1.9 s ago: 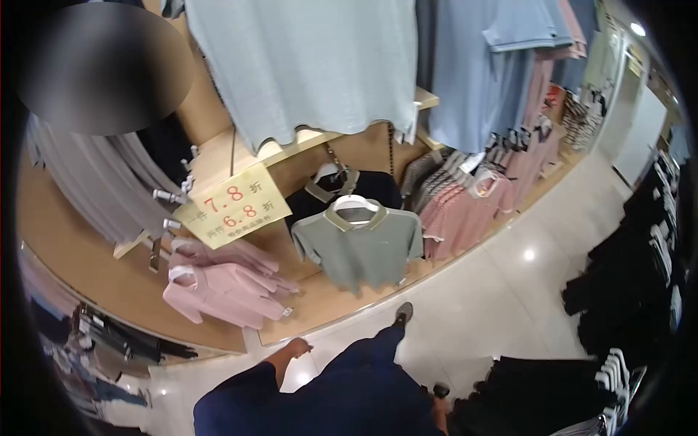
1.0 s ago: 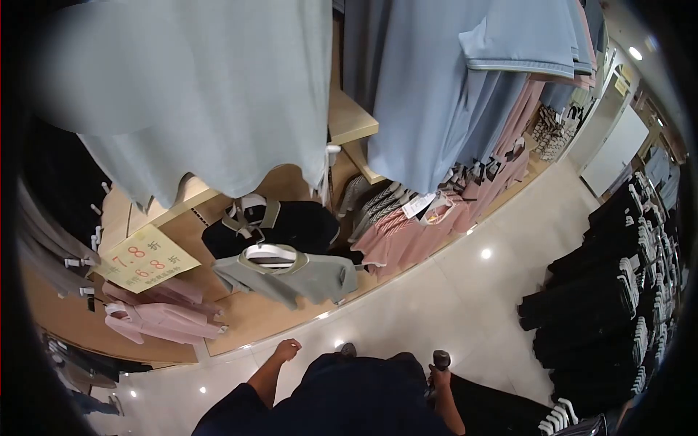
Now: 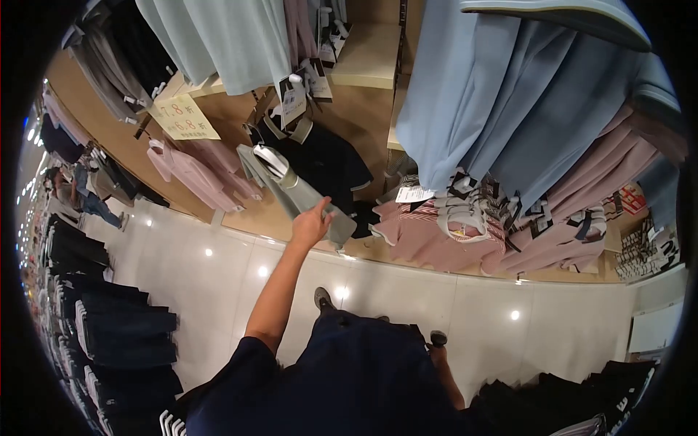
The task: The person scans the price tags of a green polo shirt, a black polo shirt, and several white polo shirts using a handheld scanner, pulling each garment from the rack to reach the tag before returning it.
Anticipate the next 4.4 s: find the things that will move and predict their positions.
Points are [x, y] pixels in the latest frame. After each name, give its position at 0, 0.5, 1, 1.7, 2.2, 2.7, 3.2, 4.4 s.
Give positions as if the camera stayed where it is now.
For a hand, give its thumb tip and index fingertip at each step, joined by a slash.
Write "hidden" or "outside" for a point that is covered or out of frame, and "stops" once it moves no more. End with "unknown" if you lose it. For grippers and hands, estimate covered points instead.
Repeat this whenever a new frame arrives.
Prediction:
black handheld barcode scanner: [438, 339] [427, 329] [405, 330] [383, 319] [388, 304] [390, 308] [388, 306] [386, 291]
green polo shirt on a white hanger: [297, 196] [288, 201] [296, 197] [311, 196] [321, 190] [310, 195] [300, 218] [319, 192]
left hand: [331, 213]/[326, 199] [316, 220]/[312, 215] [317, 230]/[321, 214] [271, 138]/[271, 135] [274, 135]/[272, 135] [266, 142]/[263, 152] [257, 150]/[254, 159] [261, 173]/[257, 177]
right hand: [425, 345]/[429, 347] [413, 341]/[419, 340] [392, 335]/[395, 339] [371, 317]/[374, 322] [375, 309]/[380, 314] [379, 310]/[383, 314] [376, 307]/[380, 311] [377, 302]/[382, 305]

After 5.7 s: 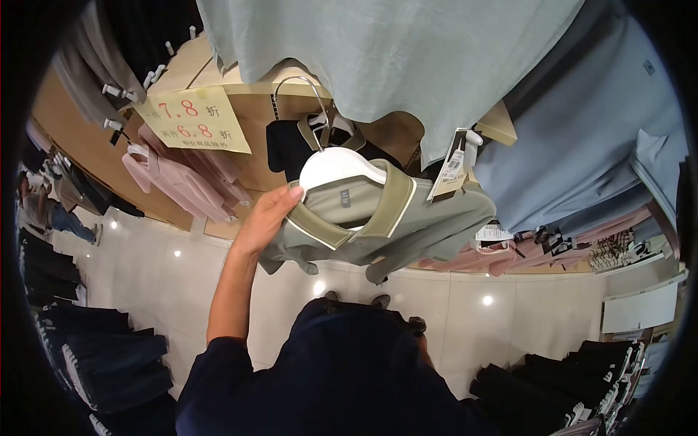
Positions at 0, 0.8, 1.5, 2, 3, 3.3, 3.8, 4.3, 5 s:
black handheld barcode scanner: [417, 326] [414, 336] [413, 338] [411, 345] [445, 342] [437, 359] [460, 346] [450, 368] [552, 350]
green polo shirt on a white hanger: [371, 231] [363, 235] [350, 246] [326, 231] [312, 209] [312, 209] [312, 209] hidden hidden
left hand: [298, 188]/[315, 191] [315, 209]/[312, 217] [326, 210]/[314, 211] [305, 196]/[289, 191] [382, 299]/[377, 297] [400, 295]/[398, 294] [387, 306]/[387, 308] [491, 274]/[490, 277] [517, 280]/[517, 283]
right hand: [408, 332]/[412, 333] [403, 343]/[407, 344] [401, 342]/[405, 345] [402, 350]/[405, 352] [434, 346]/[435, 349] [428, 360]/[430, 362] [451, 350]/[451, 353] [446, 365]/[441, 368] [550, 346]/[547, 349]

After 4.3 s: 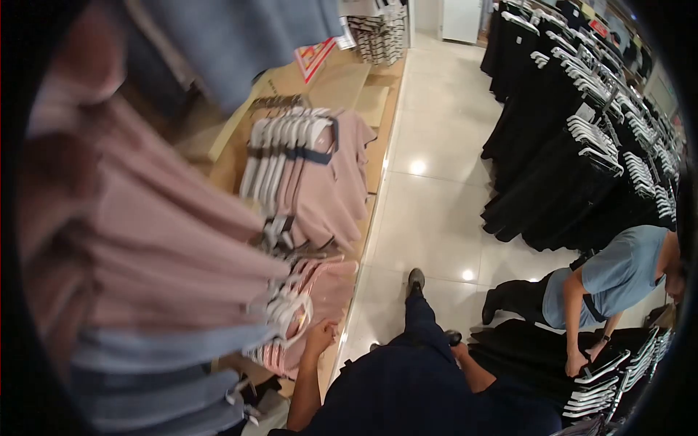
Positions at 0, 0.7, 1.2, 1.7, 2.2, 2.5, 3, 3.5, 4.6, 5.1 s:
black handheld barcode scanner: [453, 338] [481, 168] [474, 143] [485, 113] [463, 39] [472, 51] [471, 39] [447, 14] [421, 9] outside
left hand: [331, 327]/[336, 325] [369, 232]/[372, 232] [383, 139]/[385, 141] [397, 84]/[398, 88] [408, 72]/[409, 74] [411, 46]/[410, 49] [414, 32]/[415, 33] [430, 33]/[430, 35] outside outside
right hand: [446, 345]/[449, 348] [475, 174]/[479, 177] [467, 147]/[470, 150] [480, 113]/[482, 117] [461, 41]/[464, 42] [468, 51]/[470, 55] [468, 38]/[470, 41] [447, 15]/[449, 16] [423, 10]/[424, 10] outside

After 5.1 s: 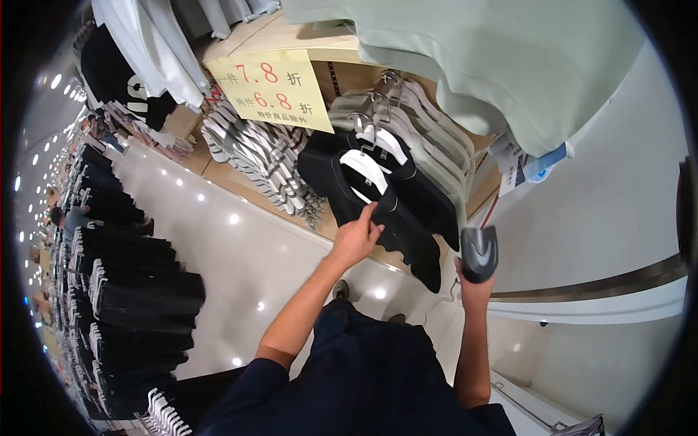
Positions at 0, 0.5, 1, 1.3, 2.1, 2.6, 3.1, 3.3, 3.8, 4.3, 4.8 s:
black handheld barcode scanner: [479, 253] [438, 240] [423, 256] [438, 259] [442, 226] [439, 230] [436, 233] [434, 234] [441, 224] [448, 225] [445, 231]
black polo shirt on a white hanger: [371, 213] [360, 208] [347, 210] [352, 218] [363, 206] [361, 205] [355, 207] [354, 210] [362, 206] [365, 203] [362, 208]
left hand: [381, 228]/[373, 204] [362, 231]/[366, 199] [317, 165]/[312, 148] [323, 176]/[316, 160] [342, 173]/[337, 155] [339, 176]/[334, 151] [322, 163]/[319, 162] [324, 160]/[319, 165] [328, 154]/[323, 165] [331, 150]/[326, 161] [332, 176]/[328, 162]
right hand: [460, 263]/[469, 256] [414, 246]/[425, 243] [396, 259]/[413, 257] [411, 260]/[424, 261] [430, 233]/[441, 224] [426, 238]/[438, 228] [424, 240]/[440, 228] [427, 245]/[438, 234] [432, 233]/[443, 221] [436, 230]/[444, 221] [429, 239]/[438, 232]

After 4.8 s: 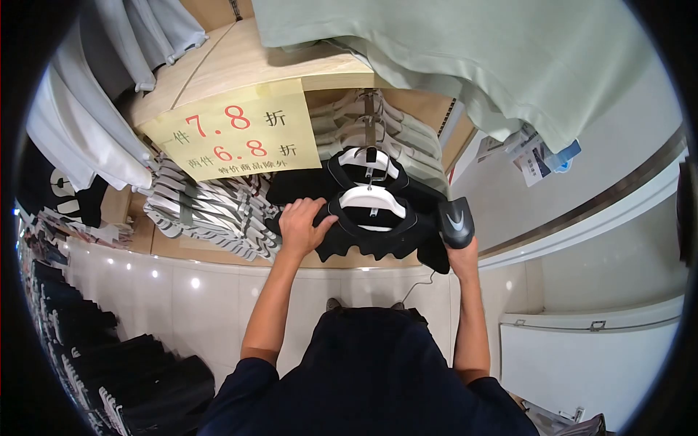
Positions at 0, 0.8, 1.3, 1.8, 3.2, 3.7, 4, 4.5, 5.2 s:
black handheld barcode scanner: [456, 222] [481, 252] [478, 274] [526, 270] [487, 248] [436, 290] [449, 303] [461, 292] [437, 323]
black polo shirt on a white hanger: [371, 232] [395, 274] [401, 287] [395, 257] [369, 250] [361, 251] [400, 233] [417, 242] [434, 231]
left hand: [335, 214]/[325, 201] [371, 276]/[368, 259] [383, 292]/[384, 275] [312, 233]/[289, 203] [309, 274]/[307, 262] [287, 258]/[282, 239] [281, 257]/[257, 216] [317, 290]/[307, 262] [363, 295]/[376, 285]
right hand: [445, 234]/[449, 225] [467, 267]/[473, 256] [463, 285]/[470, 268] [494, 282]/[516, 266] [460, 247]/[467, 241] [421, 290]/[422, 289] [436, 301]/[437, 299] [457, 300]/[447, 292] [441, 328]/[447, 308]

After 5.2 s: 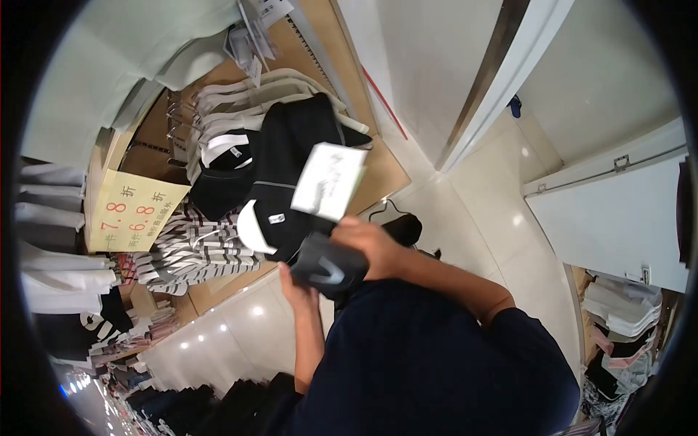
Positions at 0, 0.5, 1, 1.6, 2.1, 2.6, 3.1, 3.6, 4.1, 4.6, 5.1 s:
black handheld barcode scanner: [328, 267] [334, 298] [326, 259] [363, 252] [360, 248] [376, 157] [266, 142] [308, 134] [439, 234] [531, 331] [454, 259]
black polo shirt on a white hanger: [300, 169] [314, 197] [302, 213] [271, 263] [242, 214] [254, 174] [234, 193] [245, 197] [247, 193] [247, 193] hidden
black polo shirt on a white hanger: [226, 180] [226, 180] [226, 180] [226, 180] [226, 180] [226, 180] [234, 145] [254, 142] [370, 185] [378, 255] [246, 194]
left hand: [277, 264]/[294, 246] [310, 262]/[303, 249] [304, 276]/[293, 259] [248, 272]/[238, 264] [196, 209]/[193, 206] [205, 201]/[192, 195] [282, 180]/[281, 168] [284, 191]/[280, 178] [342, 191]/[344, 158] [304, 257]/[307, 240] [174, 293]/[169, 269]
right hand: [340, 270]/[333, 246] [342, 304]/[324, 283] [318, 285]/[328, 282] [348, 265]/[353, 270] [345, 262]/[351, 266] [364, 175]/[372, 168] [289, 138]/[271, 124] [317, 132]/[308, 115] [461, 223]/[459, 214] [509, 315]/[523, 312] [434, 262]/[440, 257]

